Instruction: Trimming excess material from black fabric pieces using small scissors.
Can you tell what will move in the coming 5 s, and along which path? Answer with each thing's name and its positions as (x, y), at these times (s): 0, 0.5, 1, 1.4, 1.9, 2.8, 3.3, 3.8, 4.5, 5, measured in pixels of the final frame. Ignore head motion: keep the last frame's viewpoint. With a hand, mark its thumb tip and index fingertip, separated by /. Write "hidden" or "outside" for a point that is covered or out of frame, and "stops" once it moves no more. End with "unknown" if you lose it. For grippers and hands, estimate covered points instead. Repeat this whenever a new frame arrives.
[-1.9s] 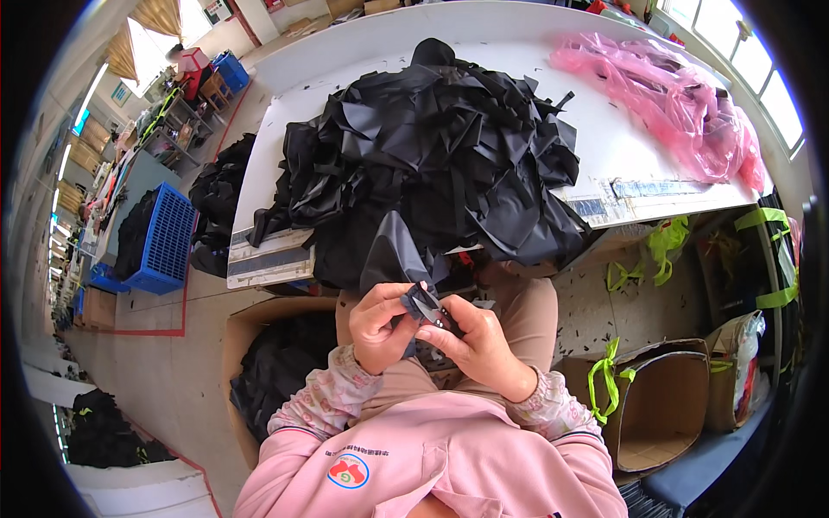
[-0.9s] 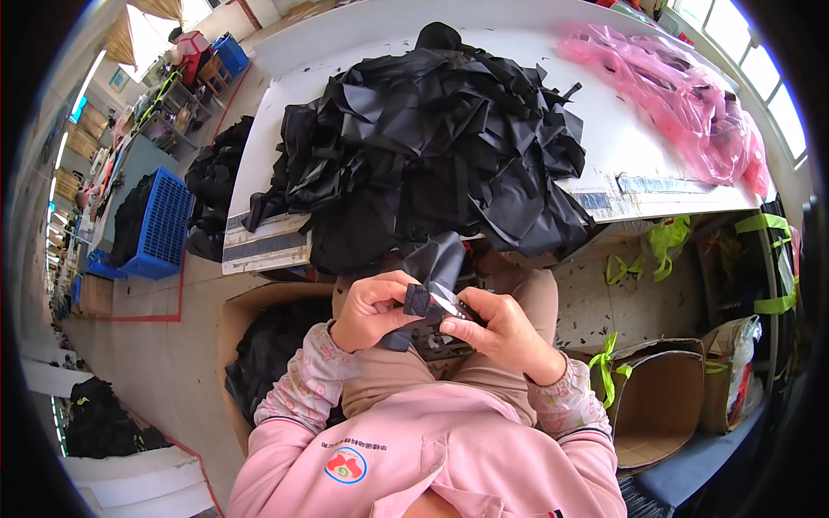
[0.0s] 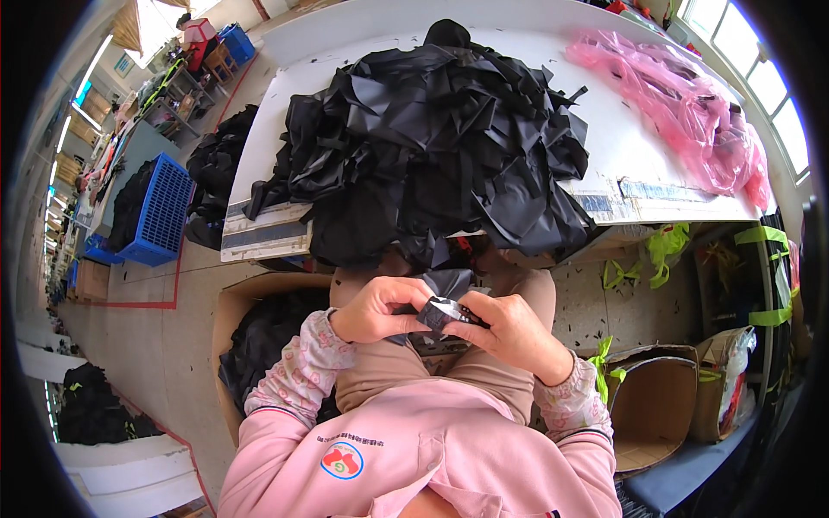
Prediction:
small thread-snip scissors: (464, 315) (459, 317) (466, 327) (455, 350) (452, 352) (465, 312) (461, 310) (488, 270) (486, 291) (486, 317)
black fabric piece: (440, 297) (442, 301) (439, 329) (422, 363) (419, 366) (443, 292) (433, 316) (321, 305) hidden hidden
left hand: (427, 332)/(436, 320) (429, 337)/(437, 327) (421, 345)/(428, 341) (410, 362)/(419, 363) (414, 370)/(425, 371) (439, 315)/(441, 306) (436, 315)/(435, 305) (268, 323)/(266, 322) (288, 229)/(289, 230) (380, 110)/(366, 105)
right hand: (452, 330)/(470, 318) (453, 335)/(469, 320) (460, 352)/(481, 336) (454, 371)/(470, 347) (452, 373)/(465, 351) (451, 331)/(471, 311) (454, 324)/(475, 313) (476, 283)/(494, 273) (475, 296)/(489, 295) (478, 324)/(489, 320)

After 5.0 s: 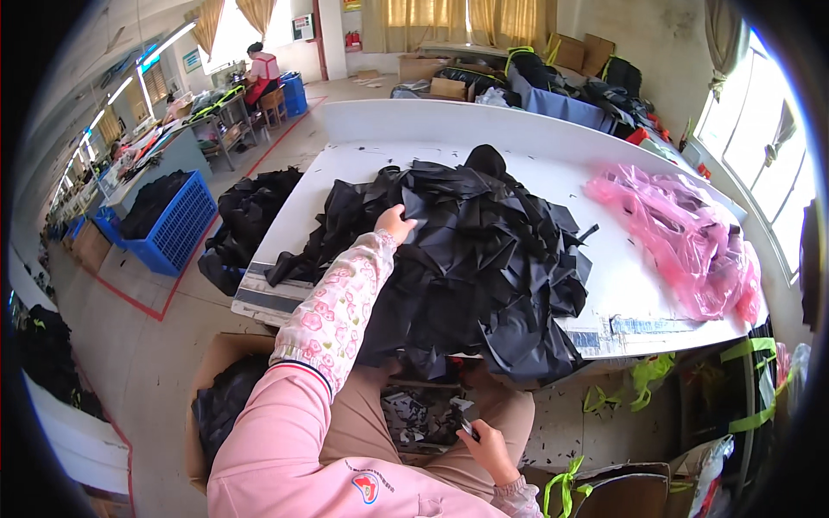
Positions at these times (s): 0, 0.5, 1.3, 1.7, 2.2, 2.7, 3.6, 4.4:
small thread-snip scissors: (469, 429) (476, 406) (477, 411) (477, 415) (471, 432) (502, 375) (532, 398) (470, 415)
black fabric piece: (422, 216) (402, 240) (420, 413) (414, 437) (405, 439) (424, 390) (452, 381) (444, 391)
left hand: (414, 222)/(403, 213) (372, 231)/(370, 240) (359, 374)/(363, 370) (414, 423)/(417, 416) (448, 438)/(457, 422) (407, 361)/(420, 339) (415, 386)/(411, 373) (426, 404)/(432, 391)
right hand: (461, 434)/(471, 432) (464, 403)/(466, 404) (427, 435)/(416, 411) (459, 435)/(451, 392) (478, 436)/(454, 404) (490, 377)/(486, 367) (505, 395)/(515, 382) (461, 409)/(458, 397)

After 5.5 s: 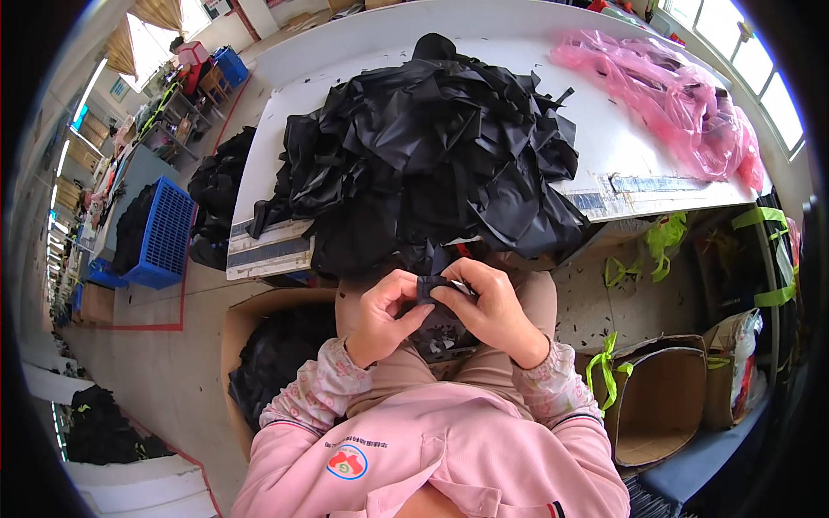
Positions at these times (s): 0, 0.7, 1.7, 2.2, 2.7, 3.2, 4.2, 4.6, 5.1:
small thread-snip scissors: (464, 287) (471, 265) (446, 304) (452, 303) (459, 309) (461, 318) (468, 339) (464, 341) (453, 351)
black fabric piece: (434, 295) (436, 287) (428, 275) (433, 278) (436, 308) (443, 337) (433, 364) (433, 366) (436, 376)
left hand: (430, 312)/(431, 295) (424, 298)/(419, 293) (425, 306)/(421, 300) (426, 312)/(423, 303) (425, 319)/(427, 310) (430, 339)/(434, 328) (409, 352)/(409, 347) (409, 354)/(409, 349) (416, 364)/(415, 359)
right hand: (442, 293)/(452, 285) (457, 289)/(468, 275) (431, 320)/(448, 310) (439, 317)/(452, 313) (451, 329)/(468, 315) (452, 336)/(474, 324) (461, 362)/(472, 343) (459, 363)/(471, 345) (452, 369)/(462, 347)

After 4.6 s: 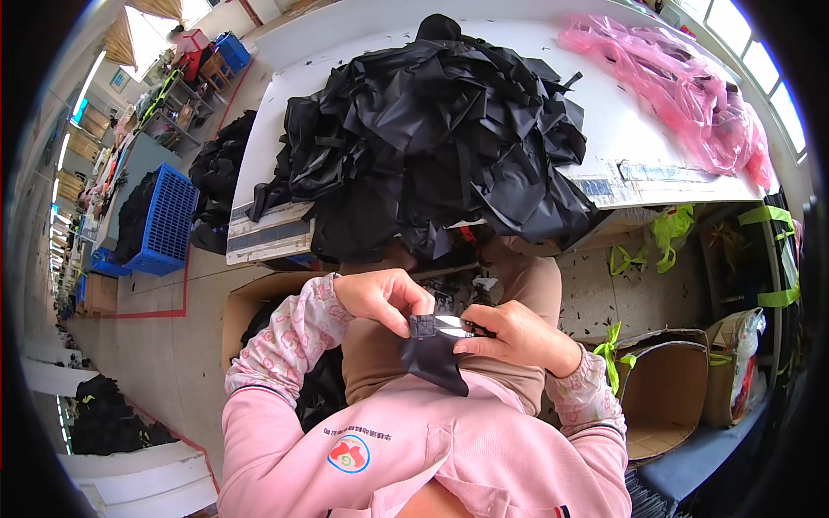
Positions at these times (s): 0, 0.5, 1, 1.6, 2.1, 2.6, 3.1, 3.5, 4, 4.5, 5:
small thread-snip scissors: (465, 328) (454, 338) (451, 339) (460, 308) (462, 305) (462, 299) (480, 283) (460, 289) (486, 290) (489, 245) (494, 258)
black fabric piece: (433, 354) (436, 364) (437, 369) (440, 304) (439, 308) (437, 312) hidden hidden hidden hidden hidden
black fabric piece: hidden hidden hidden hidden hidden hidden hidden hidden (389, 136) (442, 271) (459, 317)
left hand: (408, 340)/(408, 335) (415, 351)/(414, 345) (418, 357)/(419, 352) (433, 303)/(435, 296) (433, 306)/(433, 299) (429, 305)/(426, 297) (315, 400)/(303, 390) (374, 158)/(379, 165) (372, 168)/(366, 174) (431, 354)/(431, 358) (441, 296)/(445, 270)
right hand: (460, 351)/(473, 332) (453, 357)/(464, 334) (452, 360)/(458, 338) (449, 326)/(470, 304) (450, 324)/(466, 305) (454, 316)/(476, 303) (472, 298)/(488, 284) (454, 304)/(469, 290) (473, 296)/(482, 289) (464, 250)/(461, 251) (481, 270)/(469, 275)

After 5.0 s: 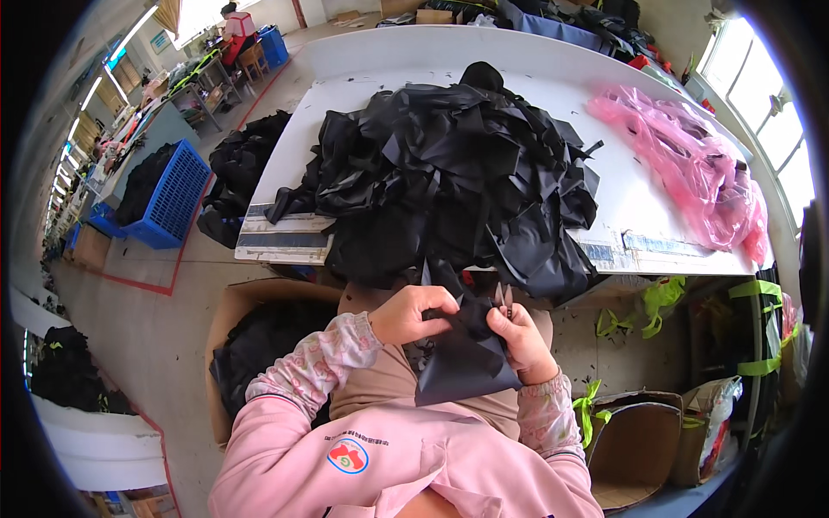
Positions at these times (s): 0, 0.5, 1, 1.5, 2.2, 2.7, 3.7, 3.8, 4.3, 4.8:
small thread-snip scissors: (504, 304) (503, 312) (502, 320) (471, 349) (492, 295) (550, 290) (487, 324) (486, 322) (488, 320) (496, 289)
black fabric piece: (464, 352) (477, 342) (460, 340) (415, 310) (438, 262) (442, 275) (444, 327) (443, 334) (449, 341) (461, 334)
left hand: (448, 332)/(457, 308) (442, 326)/(433, 313) (419, 298)/(412, 301) (409, 285)/(415, 278) (439, 311)/(444, 288) (419, 288)/(421, 285) (436, 310)/(440, 312) (445, 310)/(448, 309) (446, 336)/(454, 321) (442, 336)/(445, 327)
right hand: (492, 313)/(479, 316) (532, 284)/(532, 276) (475, 329)/(476, 318) (456, 361)/(456, 343) (462, 295)/(468, 284) (528, 278)/(542, 256) (460, 327)/(467, 318) (461, 325)/(469, 320) (467, 319)/(473, 318) (471, 298)/(483, 285)

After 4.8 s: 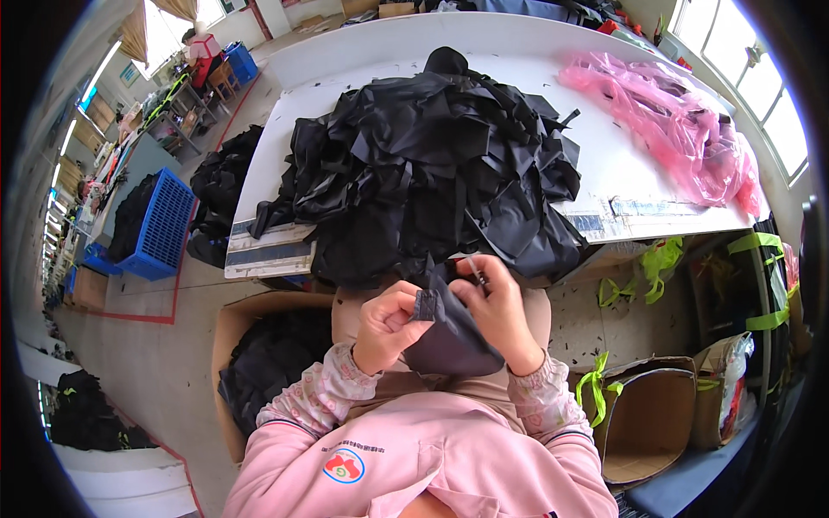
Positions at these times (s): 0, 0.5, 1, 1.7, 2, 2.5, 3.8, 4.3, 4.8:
small thread-snip scissors: (479, 276) (439, 316) (438, 317) (442, 316) (439, 316) (444, 319) (459, 325) (464, 326) (463, 345)
black fabric piece: (448, 326) (433, 290) (432, 284) (436, 284) (431, 282) (433, 285) (433, 332) (434, 348) (431, 372)
left hand: (429, 331)/(430, 321) (415, 309)/(416, 301) (422, 316)/(424, 305) (424, 318)/(426, 308) (420, 312)/(421, 304) (427, 322)/(427, 313) (430, 337)/(437, 328) (431, 345)/(438, 336) (412, 355)/(418, 353)
right hand: (455, 287)/(465, 273) (430, 336)/(434, 338) (421, 331)/(440, 330) (425, 330)/(440, 332) (425, 332)/(439, 336) (427, 330)/(447, 334) (451, 344)/(475, 329) (457, 345)/(479, 331) (459, 367)/(476, 348)

